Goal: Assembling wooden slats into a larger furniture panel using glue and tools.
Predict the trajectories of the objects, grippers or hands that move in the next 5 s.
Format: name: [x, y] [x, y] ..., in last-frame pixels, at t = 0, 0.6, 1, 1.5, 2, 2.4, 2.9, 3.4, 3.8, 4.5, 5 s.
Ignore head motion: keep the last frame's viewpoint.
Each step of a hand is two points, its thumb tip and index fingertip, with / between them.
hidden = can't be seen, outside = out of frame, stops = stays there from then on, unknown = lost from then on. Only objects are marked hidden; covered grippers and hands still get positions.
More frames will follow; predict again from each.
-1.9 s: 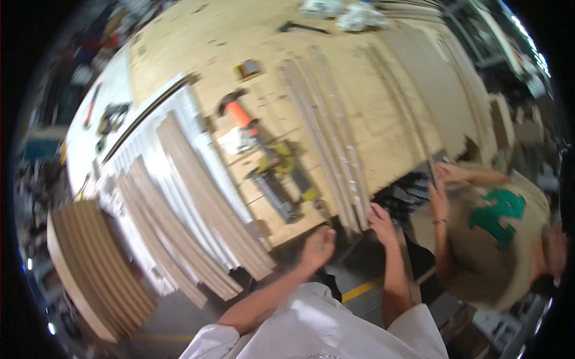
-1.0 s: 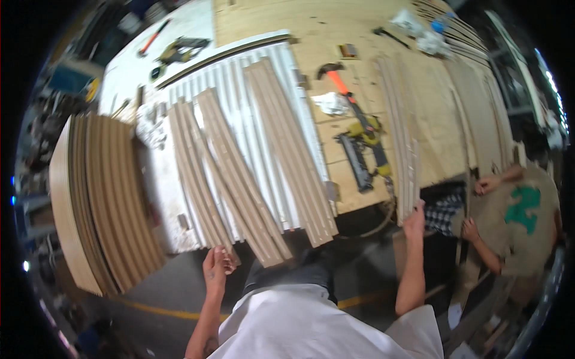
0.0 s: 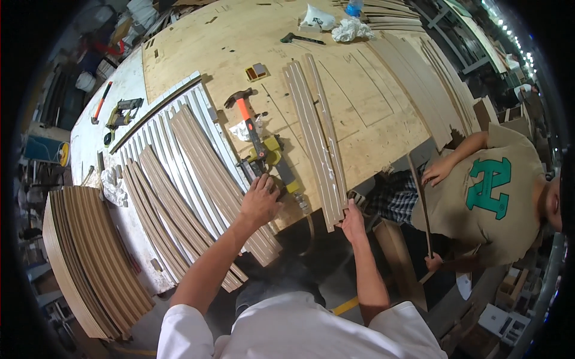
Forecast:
yellow pneumatic nail gun: [270, 167] [261, 176] stops
thin wooden slat: [144, 229] [144, 229] [144, 229] [147, 241] [143, 234] [140, 234] [135, 222] stops
thin wooden slat: [151, 227] [151, 227] [151, 227] [151, 227] [151, 227] [151, 227] [151, 227] [151, 235] [149, 235] [148, 226] [155, 211]
left hand: [283, 205]/[279, 188] [161, 277]/[166, 274] [144, 265]/[149, 260] [144, 233]/[142, 226] [143, 218]/[140, 214] [150, 227]/[149, 229] [144, 202]/[143, 204] [141, 227]/[140, 228] [154, 230]/[143, 222] [155, 222]/[142, 217] [161, 201]/[145, 194]
right hand: [352, 201]/[339, 200] [321, 230]/[325, 226] [231, 298]/[230, 298] [209, 298]/[206, 297] [201, 297]/[201, 294] [200, 299]/[201, 296] [182, 279]/[191, 288] [204, 301]/[206, 298] [195, 296]/[201, 292] [193, 291]/[197, 285] [197, 275]/[202, 277]

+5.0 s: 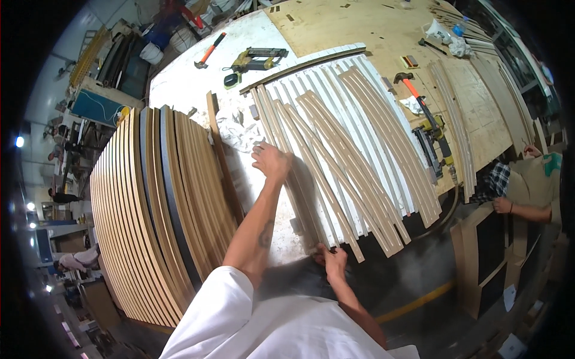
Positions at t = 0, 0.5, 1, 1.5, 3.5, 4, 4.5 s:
thin wooden slat: [282, 165] [270, 165] stops
thin wooden slat: [319, 180] [311, 181] [287, 177] [287, 174] [280, 163] stops
thin wooden slat: [346, 172] [346, 172] [346, 172] [346, 172] [304, 180] [302, 175] [298, 160]
left hand: [287, 156]/[263, 147] [278, 171]/[267, 162] [289, 174]/[268, 160] [290, 168]/[267, 154] [306, 194]/[303, 177] [297, 194]/[302, 173] [286, 170]/[290, 147]
right hand: [320, 245]/[322, 249] [346, 261]/[363, 246] [327, 264]/[333, 258] [331, 263]/[337, 255] [339, 264]/[344, 260] [343, 257]/[342, 256] [331, 234]/[333, 242]

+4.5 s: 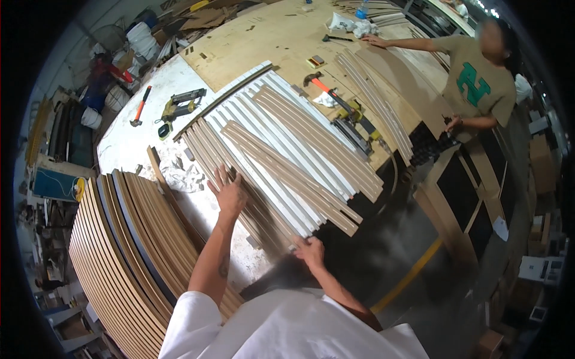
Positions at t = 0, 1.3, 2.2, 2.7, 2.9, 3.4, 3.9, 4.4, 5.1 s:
thin wooden slat: [287, 180] [262, 190] [254, 174] stops
thin wooden slat: [292, 176] [292, 176] [290, 175] [271, 184] [267, 182] [264, 169] stops
thin wooden slat: [296, 171] [296, 171] [296, 171] [296, 171] [296, 171] [296, 171] [287, 179] [278, 177] [269, 168]
left hand: [239, 193]/[238, 173] [268, 221]/[273, 201] [249, 197]/[255, 181] [267, 207]/[272, 187] [267, 207]/[272, 188] [249, 179]/[256, 167] [253, 176]/[254, 160] [266, 195]/[270, 170] [246, 165]/[252, 149]
right hand: [295, 238]/[301, 246] [321, 253]/[316, 259] [353, 229]/[346, 231] [329, 249]/[322, 253] [329, 249]/[322, 254] [316, 230]/[320, 242] [343, 239]/[349, 237] [332, 245]/[335, 241] [322, 231]/[326, 226]

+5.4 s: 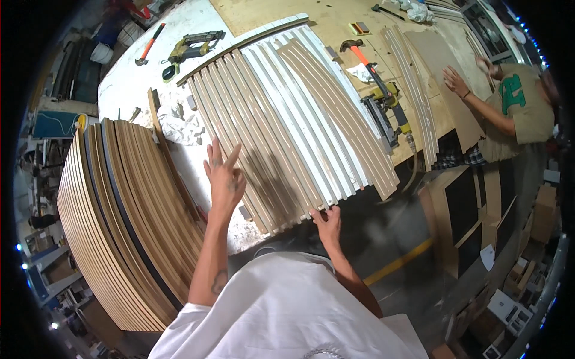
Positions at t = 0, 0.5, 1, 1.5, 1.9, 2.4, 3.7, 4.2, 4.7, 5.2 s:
thin wooden slat: [412, 95] [412, 95] [412, 95] [409, 96] [390, 99] [290, 128] [284, 122] [279, 125] stops
left hand: [235, 175]/[238, 147] [269, 236]/[235, 212] [261, 237]/[227, 218] [293, 192]/[290, 202] [380, 119]/[392, 126] [285, 142]/[307, 150] [275, 123]/[273, 118] [287, 156]/[292, 140] [316, 135]/[323, 137] [324, 108]/[338, 108]
right hand: [313, 211]/[328, 207] [296, 222]/[323, 210] [342, 219]/[343, 225] [424, 167]/[418, 165] [417, 192]/[408, 189] [345, 212]/[336, 208] [327, 199]/[329, 212] [371, 203]/[364, 203] [378, 206]/[372, 208] [400, 204]/[394, 207]

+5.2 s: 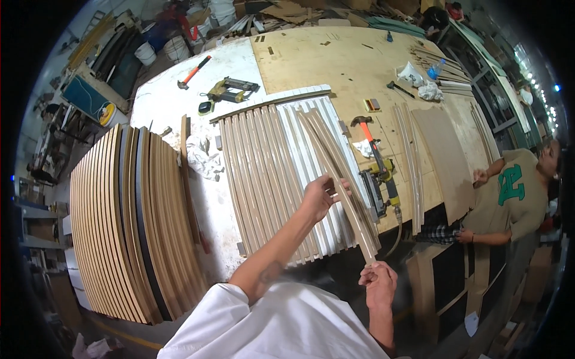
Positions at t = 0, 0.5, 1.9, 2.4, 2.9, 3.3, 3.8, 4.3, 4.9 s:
thin wooden slat: [338, 186] [328, 175] [299, 180] stops
thin wooden slat: [343, 180] [343, 180] [343, 180] [338, 184] [321, 199] [316, 202] [309, 187] [307, 180] [307, 180]
thin wooden slat: [349, 177] [349, 177] [349, 177] [349, 177] [349, 177] [349, 177] [349, 177] [349, 177] [334, 202]
left hand: [329, 176]/[340, 178] [317, 161]/[325, 160] [294, 186]/[295, 182] [299, 192]/[299, 189] [308, 209]/[311, 194] [307, 212]/[313, 195] [301, 193]/[306, 176] [296, 170]/[299, 161] [319, 211]/[323, 202]
right hand: [376, 264]/[371, 266] [375, 266]/[368, 266] [324, 255]/[323, 262] [366, 255]/[361, 254] [339, 278]/[334, 279] [340, 284]/[335, 284] [334, 268]/[329, 270] [364, 256]/[358, 254] [349, 280]/[342, 279]

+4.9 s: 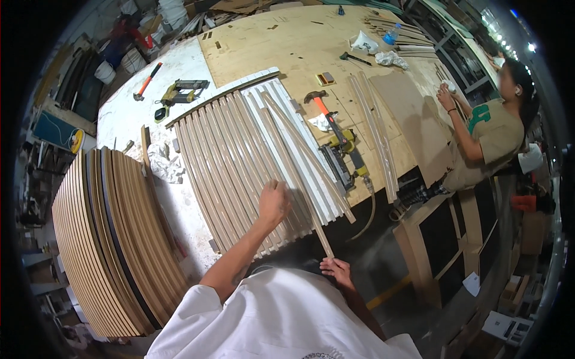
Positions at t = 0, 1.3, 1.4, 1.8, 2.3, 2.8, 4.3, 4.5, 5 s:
thin wooden slat: [297, 182] [292, 190] [292, 190] [280, 171] [283, 166] [283, 166] [283, 166] hidden hidden
thin wooden slat: [312, 155] [312, 155] [312, 155] [312, 155] [312, 155] [298, 165] [298, 166] hidden hidden
thin wooden slat: [376, 136] [376, 136] [376, 136] [376, 136] [376, 136] [376, 136] [372, 138] [377, 140] [374, 173]
left hand: [282, 194]/[285, 184] [272, 193]/[283, 171] [273, 192]/[283, 172] [265, 170]/[272, 152] [263, 143]/[259, 134] [274, 196]/[271, 197] [289, 164]/[286, 158] [338, 178]/[332, 179] [363, 167]/[370, 172]
right hand: [330, 259]/[324, 260] [331, 270]/[328, 272] [331, 270]/[327, 272] [320, 252]/[316, 255] [338, 227]/[351, 226] [329, 238]/[334, 237] [384, 203]/[381, 204] [382, 203]/[380, 201] [386, 241]/[377, 240]

